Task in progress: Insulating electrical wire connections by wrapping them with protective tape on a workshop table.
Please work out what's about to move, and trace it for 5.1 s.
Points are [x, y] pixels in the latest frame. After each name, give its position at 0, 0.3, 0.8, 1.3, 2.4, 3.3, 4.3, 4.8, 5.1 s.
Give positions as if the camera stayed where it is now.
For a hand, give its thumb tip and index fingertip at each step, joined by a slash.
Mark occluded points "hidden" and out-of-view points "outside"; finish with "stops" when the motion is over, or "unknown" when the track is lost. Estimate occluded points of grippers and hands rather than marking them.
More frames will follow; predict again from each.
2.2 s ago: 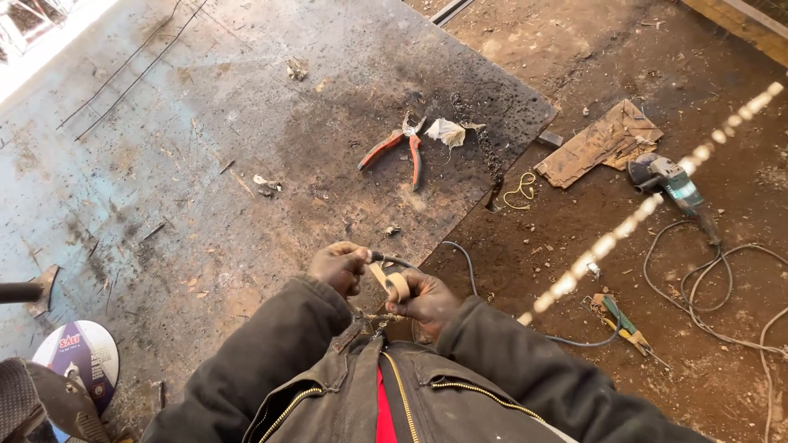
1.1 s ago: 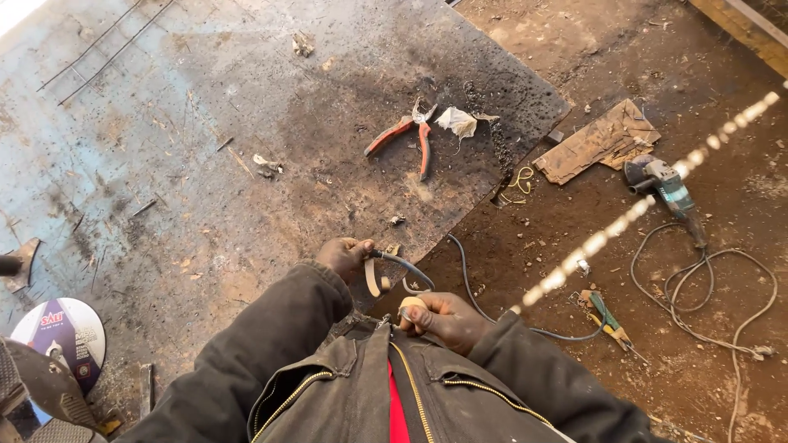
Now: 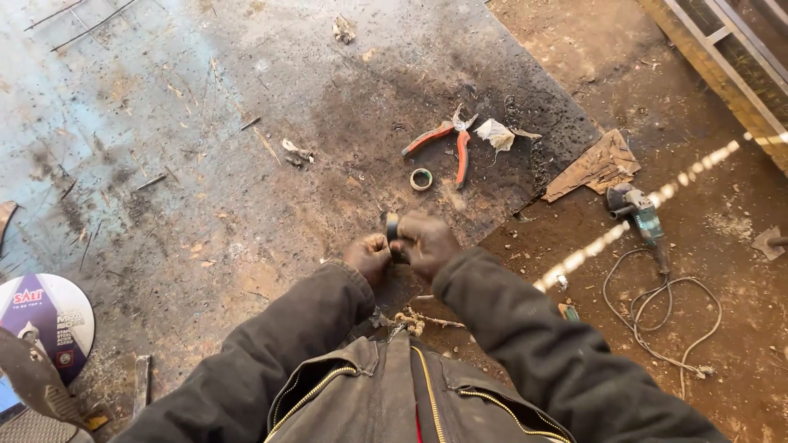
grey spliced electrical cable: [394, 250] [394, 260] [388, 261] [407, 252] [404, 254] [412, 253] stops
left hand: [406, 249]/[396, 256] [398, 280]/[391, 262] [393, 279]/[381, 274] [404, 260]/[394, 265] [394, 253]/[394, 251] [405, 253]/[398, 250] [410, 267]/[400, 267] [403, 262]/[397, 278] [406, 247]/[396, 264]
right hand: [389, 247]/[393, 245] [383, 243]/[386, 240] [392, 242]/[394, 243] [395, 289]/[395, 299] [429, 271]/[425, 275] [411, 278]/[406, 290] [411, 261]/[416, 268] [420, 246]/[423, 250] [411, 302]/[416, 300]

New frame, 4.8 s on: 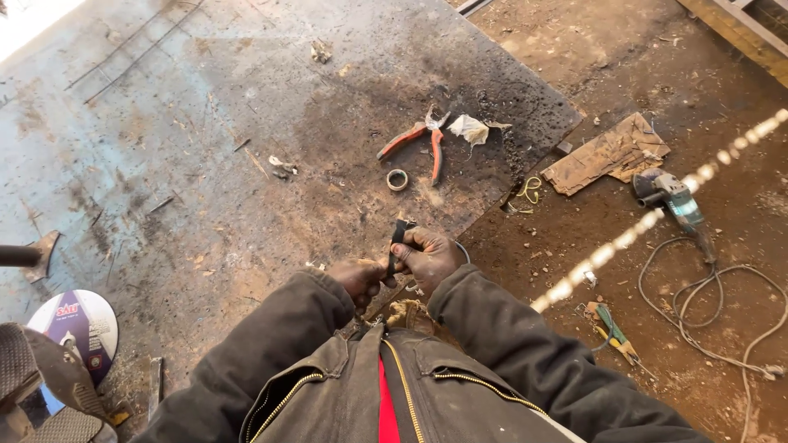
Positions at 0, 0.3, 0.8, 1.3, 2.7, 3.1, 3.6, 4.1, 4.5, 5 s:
grey spliced electrical cable: [389, 263] [391, 260] [383, 261] [387, 268] [391, 272] [394, 273] [394, 271] [399, 265] [398, 270] [404, 275]
left hand: [385, 264]/[381, 279] [386, 249]/[379, 266] [396, 271]/[389, 265] [384, 264]/[379, 275] [389, 278]/[390, 265] [399, 284]/[398, 265] [403, 283]/[398, 266] [400, 279]/[403, 269] [396, 273]/[400, 268] [400, 268]/[400, 271]
right hand: [395, 246]/[398, 249] [380, 299]/[385, 297] [373, 243]/[379, 248] [406, 263]/[411, 273] [405, 269]/[398, 276] [404, 270]/[407, 275] [402, 271]/[396, 266] [403, 277]/[404, 259] [406, 275]/[403, 268] [414, 272]/[412, 266]

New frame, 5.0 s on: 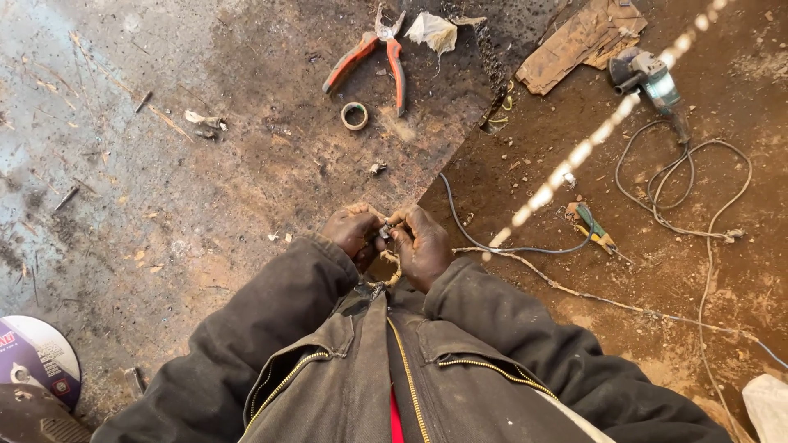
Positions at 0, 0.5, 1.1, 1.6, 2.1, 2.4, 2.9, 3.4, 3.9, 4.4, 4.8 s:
grey spliced electrical cable: [384, 230] [383, 228] [384, 215] [351, 167] [351, 192] [383, 204] [316, 227] [346, 280] [335, 292] [354, 287] [337, 247]
left hand: [379, 222]/[379, 225] [379, 221]/[378, 230] [375, 209]/[368, 220] [335, 161]/[329, 168] [332, 191]/[344, 155] [365, 216]/[387, 177] [304, 202]/[312, 217] [348, 243]/[356, 266] [343, 245]/[348, 263] [357, 236]/[368, 254] [316, 218]/[329, 244]
right hand: [395, 226]/[392, 220] [389, 223]/[385, 223] [394, 228]/[401, 213] [355, 197]/[388, 164] [358, 195]/[372, 177] [385, 202]/[398, 197] [325, 224]/[341, 233] [338, 284]/[353, 287] [329, 299]/[324, 299] [340, 305]/[336, 301] [383, 287]/[377, 291]

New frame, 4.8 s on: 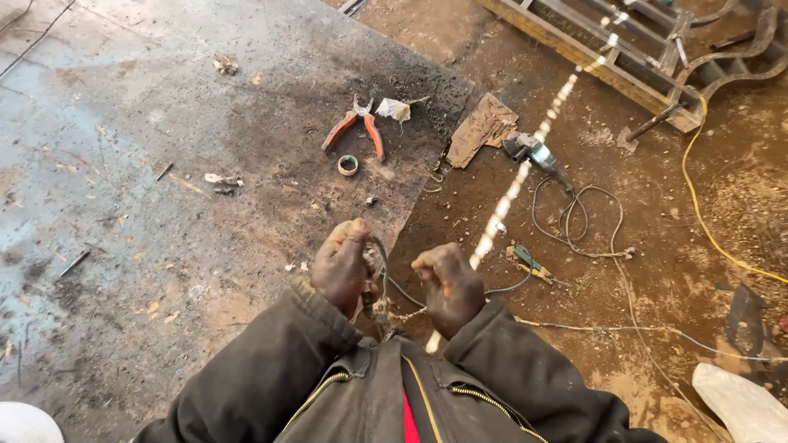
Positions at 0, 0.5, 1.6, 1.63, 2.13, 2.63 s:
grey spliced electrical cable: [376, 245] [396, 287] [391, 301] [392, 300] [407, 269] [411, 287]
left hand: [359, 223]/[369, 245] [396, 250]/[393, 271] [400, 268]/[403, 283] [400, 268]/[403, 283] [412, 277]/[417, 266] [410, 300]/[417, 286]
right hand: [420, 263]/[414, 270] [395, 277]/[401, 286] [392, 293]/[401, 299] [392, 294]/[402, 299] [419, 266]/[422, 277] [427, 288]/[428, 289]

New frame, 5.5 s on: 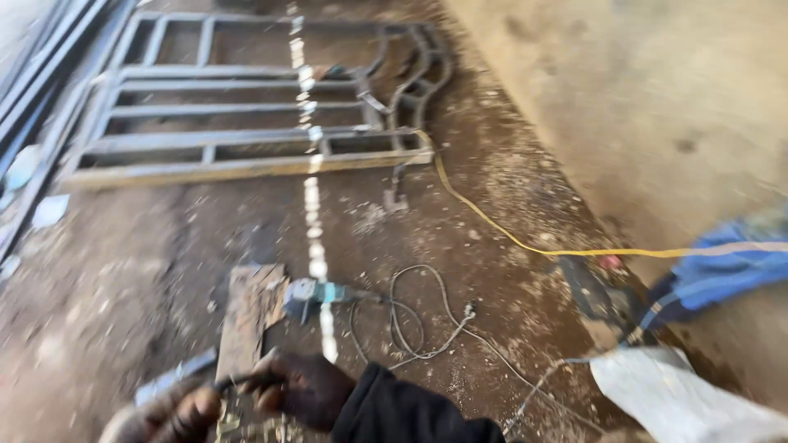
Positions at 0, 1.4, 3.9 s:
grey spliced electrical cable: [229, 383] outside outside
right hand: [257, 398]/[255, 387] [19, 285]/[32, 289] outside

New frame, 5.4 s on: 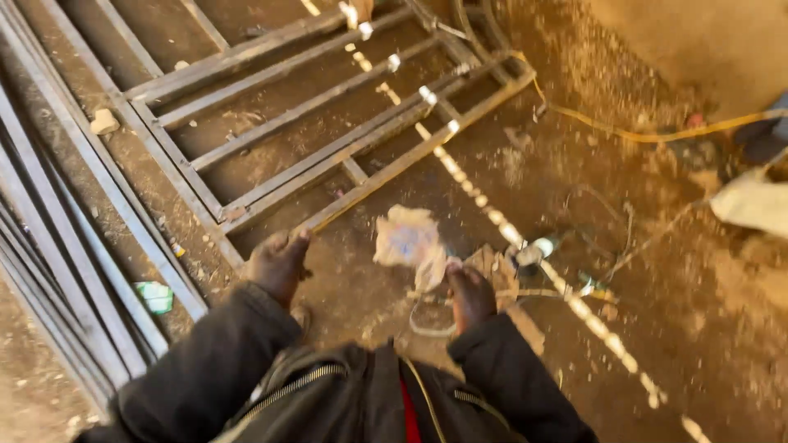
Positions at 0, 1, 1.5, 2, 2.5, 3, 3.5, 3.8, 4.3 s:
grey spliced electrical cable: [431, 330] [502, 298] [557, 369] [596, 397] [551, 425] [415, 358] [328, 404] outside outside
crumpled plastic wrapper with pink and blue print: [411, 244] [439, 244] [493, 355] [519, 383] outside outside outside outside outside
left hand: [307, 231]/[305, 251] [409, 220]/[406, 207] [429, 314]/[429, 307] [404, 305]/[397, 299] [450, 370]/[410, 340] [353, 338]/[364, 348] [314, 401]/[330, 431] outside outside
right hand: [451, 266]/[448, 281] [451, 278]/[448, 289] [487, 346]/[487, 344] [546, 381]/[537, 375] [455, 421]/[491, 350] [429, 396]/[420, 378] outside outside outside

